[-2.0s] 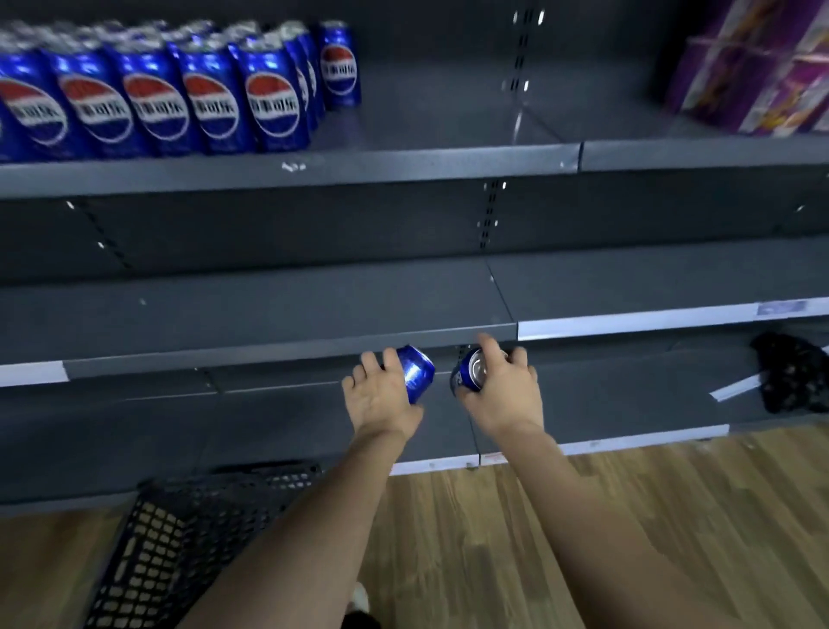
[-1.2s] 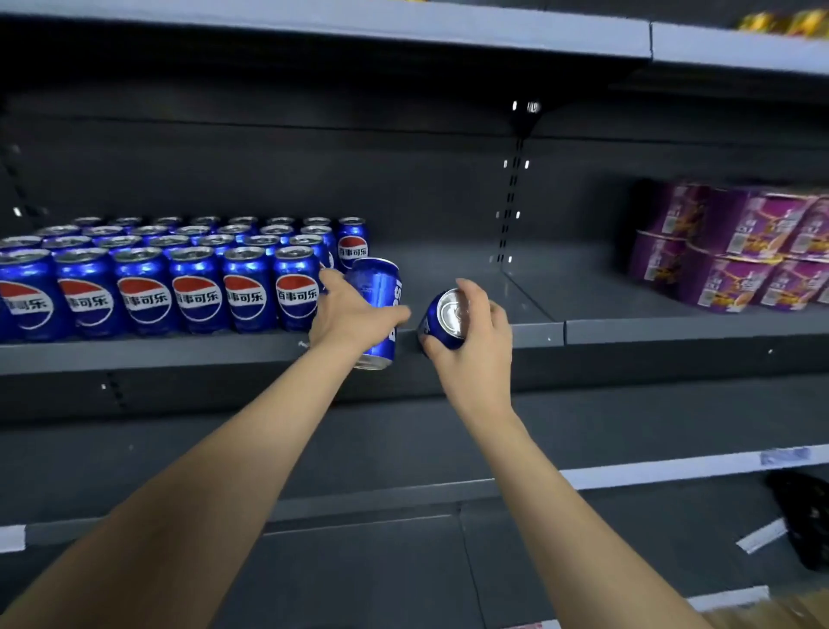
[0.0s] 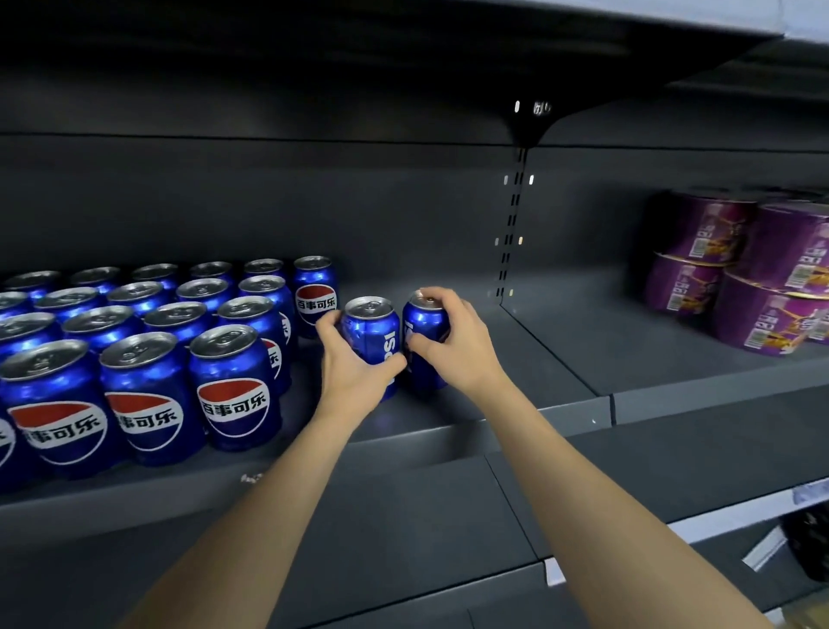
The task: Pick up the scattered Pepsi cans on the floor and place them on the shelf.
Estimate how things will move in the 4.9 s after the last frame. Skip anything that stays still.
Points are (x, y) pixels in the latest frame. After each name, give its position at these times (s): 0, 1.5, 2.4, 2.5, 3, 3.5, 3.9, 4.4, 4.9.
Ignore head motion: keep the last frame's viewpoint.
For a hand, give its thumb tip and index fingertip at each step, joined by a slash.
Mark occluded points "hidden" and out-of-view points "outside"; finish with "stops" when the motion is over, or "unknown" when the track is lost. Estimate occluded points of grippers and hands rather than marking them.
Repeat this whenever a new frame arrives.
blue Pepsi can: (372, 344) (368, 356) (339, 352) (337, 352) (314, 336) (320, 325) (322, 323) (322, 321) (322, 287)
blue Pepsi can: (425, 340) (422, 338) (410, 341) (403, 343) (386, 344) (386, 343) (385, 342) (391, 342) (383, 342)
left hand: (401, 358)/(353, 313) (404, 311)/(363, 295) (373, 342)/(359, 306) (366, 336)/(358, 304) (313, 316)/(328, 281) (324, 309)/(331, 280) (326, 305)/(334, 272) (339, 308)/(338, 256) (411, 305)/(377, 281)
right hand: (412, 338)/(416, 294) (406, 337)/(416, 298) (385, 325)/(408, 301) (382, 329)/(399, 303) (358, 336)/(377, 304) (359, 336)/(379, 304) (358, 337)/(377, 304) (389, 342)/(391, 269) (354, 352)/(406, 272)

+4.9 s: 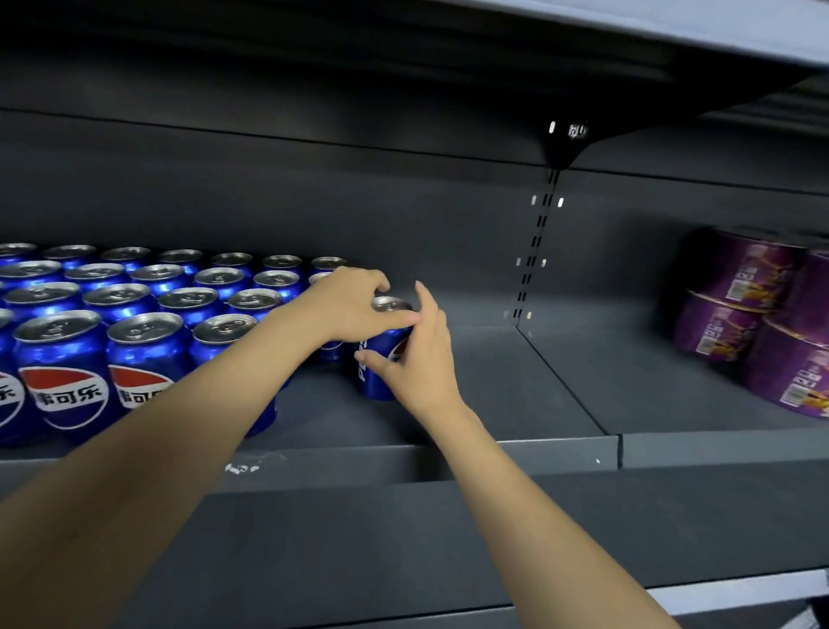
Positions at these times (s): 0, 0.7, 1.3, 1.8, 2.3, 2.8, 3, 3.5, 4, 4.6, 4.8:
blue Pepsi can: (385, 349) (375, 346) (318, 341) (316, 339) (314, 340) (313, 340) (312, 341) (314, 341) (313, 340) (306, 341) (306, 341)
left hand: (416, 314)/(388, 287) (369, 310)/(385, 291) (287, 288)/(291, 272) (291, 290)/(286, 303) (294, 289)/(268, 310) (290, 288)/(277, 310) (288, 288)/(286, 303) (282, 293)/(269, 311) (283, 292)/(267, 310) (240, 285)/(239, 288) (158, 315)/(150, 290)
right hand: (355, 355)/(417, 282) (367, 373)/(378, 327) (290, 370)/(339, 328) (278, 369)/(340, 314) (282, 366)/(310, 305) (276, 363)/(309, 307) (276, 362)/(310, 309) (275, 361)/(315, 308) (272, 360)/(316, 309) (287, 351)/(357, 294) (268, 361)/(327, 301)

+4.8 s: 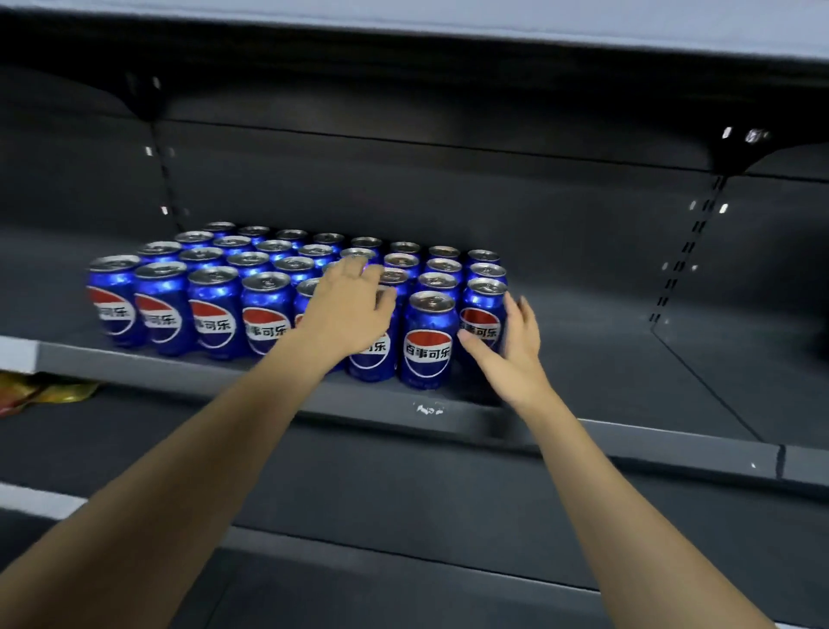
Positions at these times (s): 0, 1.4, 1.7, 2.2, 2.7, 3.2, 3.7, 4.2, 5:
left hand: (388, 286)/(375, 267) (373, 349)/(364, 278) (374, 349)/(364, 279) (381, 349)/(372, 281) (387, 349)/(376, 281) (374, 348)/(353, 261) (286, 342)/(270, 250) (286, 338)/(277, 261) (257, 343)/(239, 238)
right hand: (460, 330)/(502, 287) (408, 366)/(442, 343) (409, 367)/(443, 342) (417, 367)/(451, 346) (420, 367)/(452, 344) (419, 348)/(473, 303) (310, 323)/(346, 284) (309, 338)/(330, 289) (284, 335)/(310, 269)

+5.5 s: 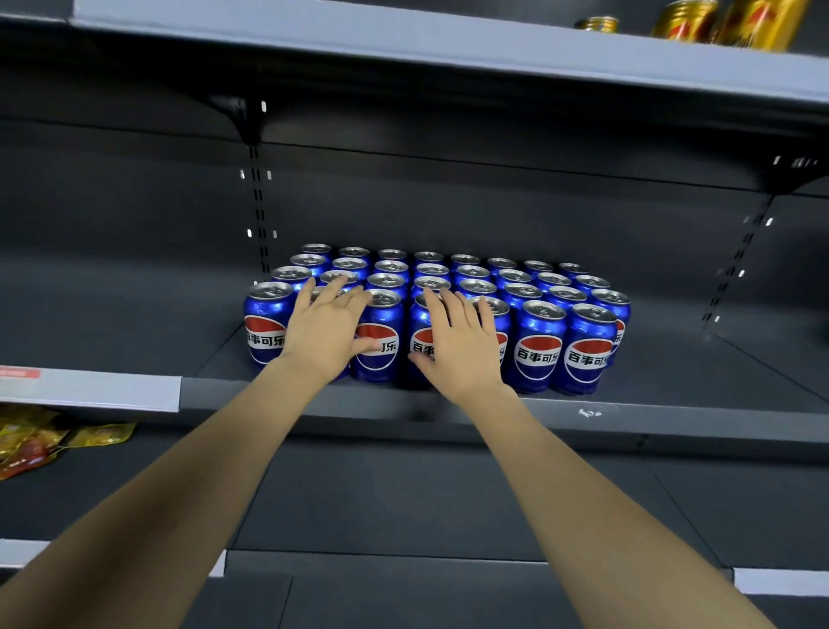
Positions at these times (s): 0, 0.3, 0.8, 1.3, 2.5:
left hand: (382, 334)/(370, 280) (384, 334)/(370, 282) (422, 340)/(401, 271) (419, 389)/(413, 392) (449, 391)/(448, 334)
right hand: (411, 346)/(430, 283) (411, 348)/(428, 287) (434, 355)/(478, 284) (460, 371)/(494, 326) (471, 403)/(476, 347)

